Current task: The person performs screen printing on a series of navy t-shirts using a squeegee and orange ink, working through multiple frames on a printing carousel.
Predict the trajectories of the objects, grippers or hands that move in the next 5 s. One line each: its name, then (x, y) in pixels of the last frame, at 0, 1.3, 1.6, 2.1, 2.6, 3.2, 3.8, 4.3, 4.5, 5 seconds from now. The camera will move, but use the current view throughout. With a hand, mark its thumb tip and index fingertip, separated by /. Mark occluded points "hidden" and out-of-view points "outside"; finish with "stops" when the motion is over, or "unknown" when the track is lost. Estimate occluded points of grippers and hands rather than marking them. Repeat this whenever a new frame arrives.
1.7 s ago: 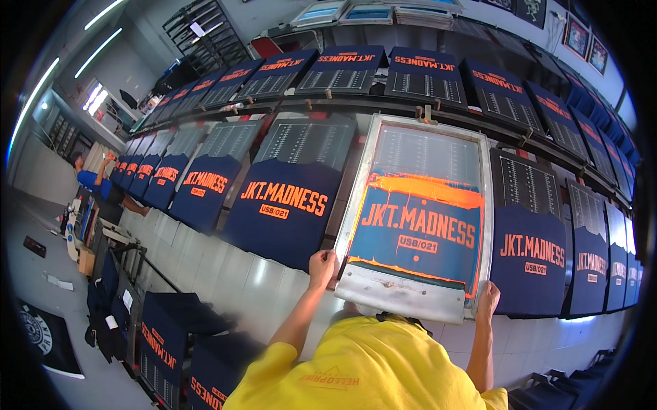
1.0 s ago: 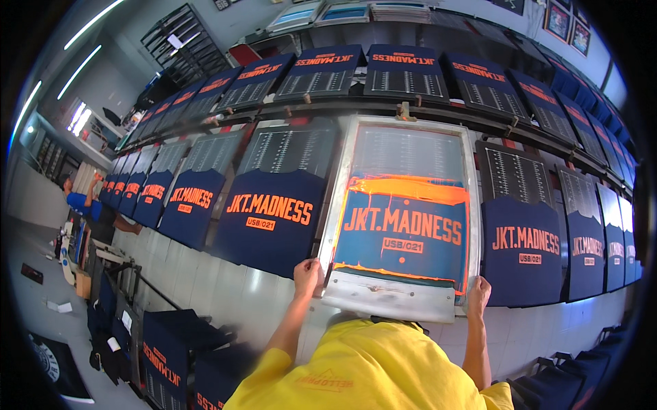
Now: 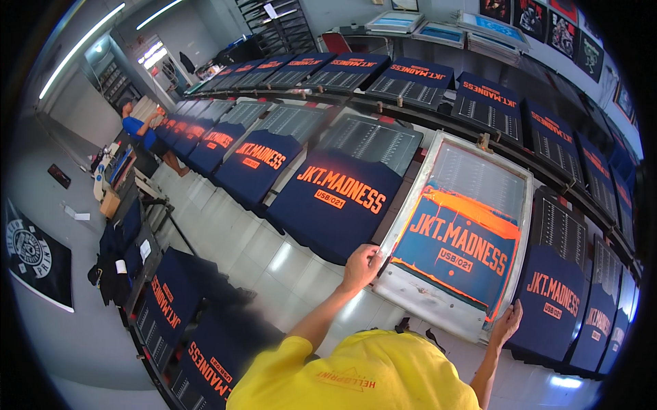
metal squeegee: (429, 302) (470, 230) (475, 213) (475, 219) (450, 280) (445, 295) (439, 296) (453, 268) (464, 235) (467, 219)
left hand: (381, 254)/(378, 251) (420, 319)/(415, 332) (419, 320)/(409, 334) (419, 320)/(407, 333) (421, 317)/(408, 331) (422, 316)/(419, 325) stops
right hand: (510, 306)/(517, 300) (484, 249)/(490, 240) (489, 228)/(493, 218) (490, 235)/(492, 227) (464, 297)/(470, 289) (461, 314)/(468, 305) (460, 315)/(466, 307) (468, 287)/(475, 278) (476, 253)/(482, 245) (478, 234)/(482, 226)

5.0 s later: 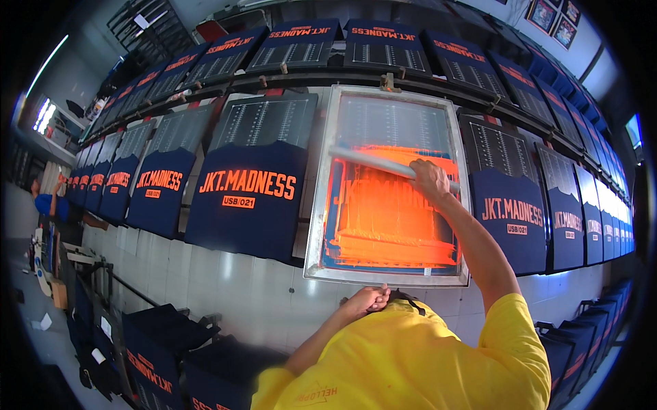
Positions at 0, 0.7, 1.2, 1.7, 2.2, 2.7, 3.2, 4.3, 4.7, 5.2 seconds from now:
metal squeegee: (394, 168) (392, 241) (397, 262) (396, 263) (391, 260) (393, 264) (401, 197) (384, 260) (383, 251) (389, 186)
left hand: (387, 284)/(387, 295) (384, 284)/(383, 292) (381, 291)/(379, 291) (381, 290)/(382, 297) (339, 264)/(349, 249) (337, 262)/(348, 251) (346, 197)/(353, 189) (325, 256)/(332, 250) (325, 245)/(333, 240) (333, 181)/(341, 174)
right hand: (411, 180)/(414, 170) (415, 255)/(419, 244) (422, 278)/(425, 266) (424, 277)/(424, 269) (445, 271)/(444, 262) (453, 272)/(452, 266) (452, 205)/(452, 198) (442, 270)/(442, 262) (441, 260)/(440, 255) (442, 198)/(441, 192)

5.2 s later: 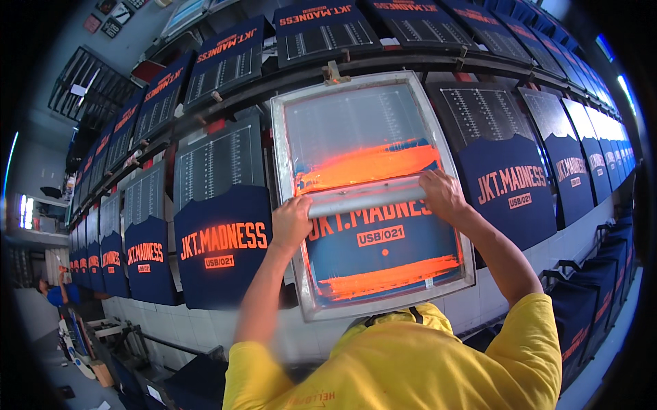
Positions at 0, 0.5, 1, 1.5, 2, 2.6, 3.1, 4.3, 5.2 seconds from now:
aluminium screen printing frame: (370, 191) (370, 191) (370, 191) (370, 191) (370, 191) (365, 187) (363, 186) (483, 172) (495, 168)
metal squeegee: (365, 197) (363, 171) (387, 250) (388, 289) (387, 291) (384, 293) (381, 292) (503, 262) (512, 250)
left hand: (303, 212)/(309, 202) (291, 192)/(302, 179) (310, 269)/(319, 255) (330, 308)/(335, 296) (309, 298)/(297, 283) (288, 283)/(291, 287) (282, 281)/(284, 283) (430, 264)/(424, 265) (449, 249)/(443, 255)
right hand: (429, 193)/(426, 188) (433, 161)/(428, 156) (460, 243)/(457, 237) (441, 295)/(443, 277) (468, 261)/(472, 245) (465, 244)/(463, 240) (463, 239)/(461, 236) (547, 214)/(545, 208) (550, 207)/(548, 202)

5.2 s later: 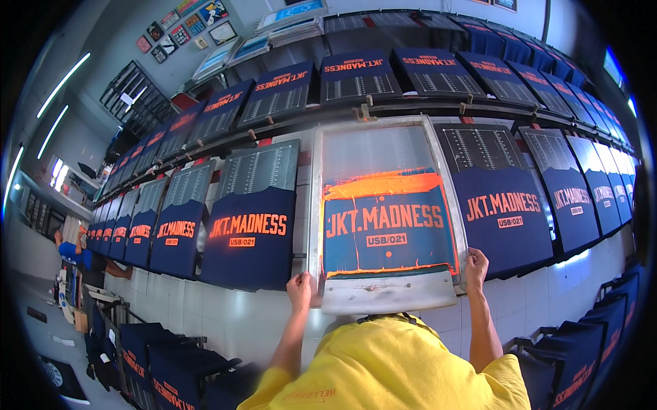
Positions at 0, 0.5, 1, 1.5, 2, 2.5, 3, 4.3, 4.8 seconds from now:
metal squeegee: (388, 293) (384, 288) (383, 289) (384, 290) (385, 288) (370, 289) (381, 276) (381, 191) (383, 188)
left hand: (305, 271)/(306, 278) (302, 267)/(304, 273) (304, 267)/(305, 272) (307, 267)/(306, 275) (309, 263)/(306, 272) (339, 299)/(341, 305) (380, 306)/(387, 305) (382, 304)/(382, 319) (382, 303)/(380, 320)
right hand: (469, 255)/(467, 249) (466, 252)/(464, 246) (465, 251)/(464, 245) (466, 253)/(464, 248) (469, 249)/(467, 239) (422, 291)/(419, 274) (405, 284)/(402, 272) (401, 193)/(401, 186) (400, 192)/(401, 186)

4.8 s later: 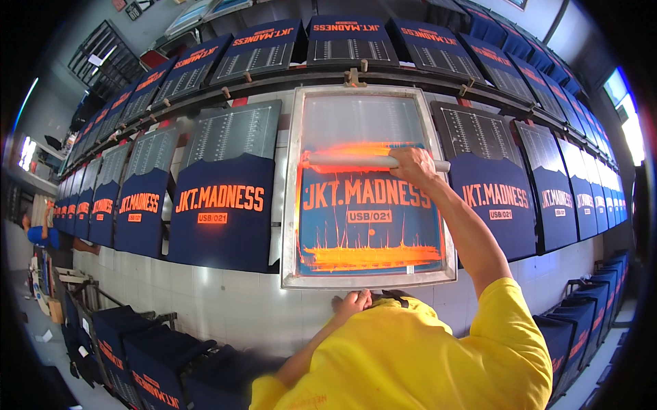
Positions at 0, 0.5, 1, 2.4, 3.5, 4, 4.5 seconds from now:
metal squeegee: (376, 163) (382, 250) (373, 184) (383, 256) (375, 260) stops
left hand: (367, 288)/(364, 305) (368, 287)/(365, 305) (369, 286)/(367, 303) (367, 284)/(369, 297) (363, 287)/(365, 297) (320, 267)/(327, 248) (315, 267)/(324, 252)
right hand: (394, 169)/(396, 163) (399, 258)/(402, 247) (389, 196)/(391, 185) (407, 263)/(407, 252) (400, 266)/(398, 260) (406, 263)/(403, 246) (436, 267)/(434, 261)

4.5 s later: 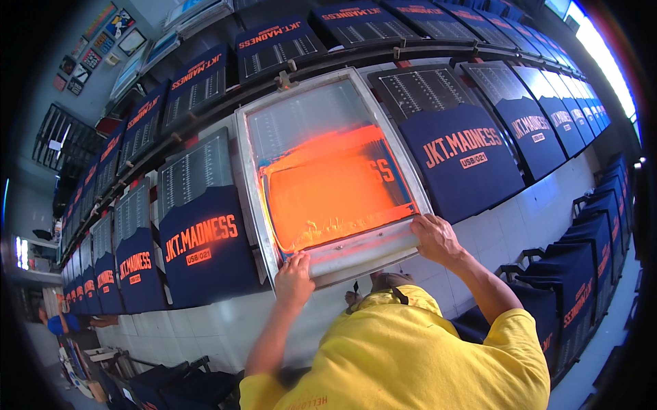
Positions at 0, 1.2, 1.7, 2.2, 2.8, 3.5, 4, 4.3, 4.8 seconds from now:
metal squeegee: (359, 251) (321, 160) (346, 248) (339, 230) (322, 170) (315, 156) (353, 256) (353, 264) (353, 264)
left hand: (302, 273)/(306, 256) (266, 187)/(272, 178) (287, 273)/(292, 259) (283, 248)/(286, 240) (263, 189)/(269, 180) (253, 187)/(255, 176) (296, 278)/(299, 268) (302, 293)/(304, 275) (278, 276)/(268, 266)
right hand: (420, 236)/(417, 231) (381, 141)/(378, 137) (405, 231)/(402, 225) (397, 214)/(393, 209) (373, 154)/(371, 149) (385, 133)/(380, 127) (410, 241)/(406, 234) (404, 264)/(405, 241) (428, 221)/(432, 203)

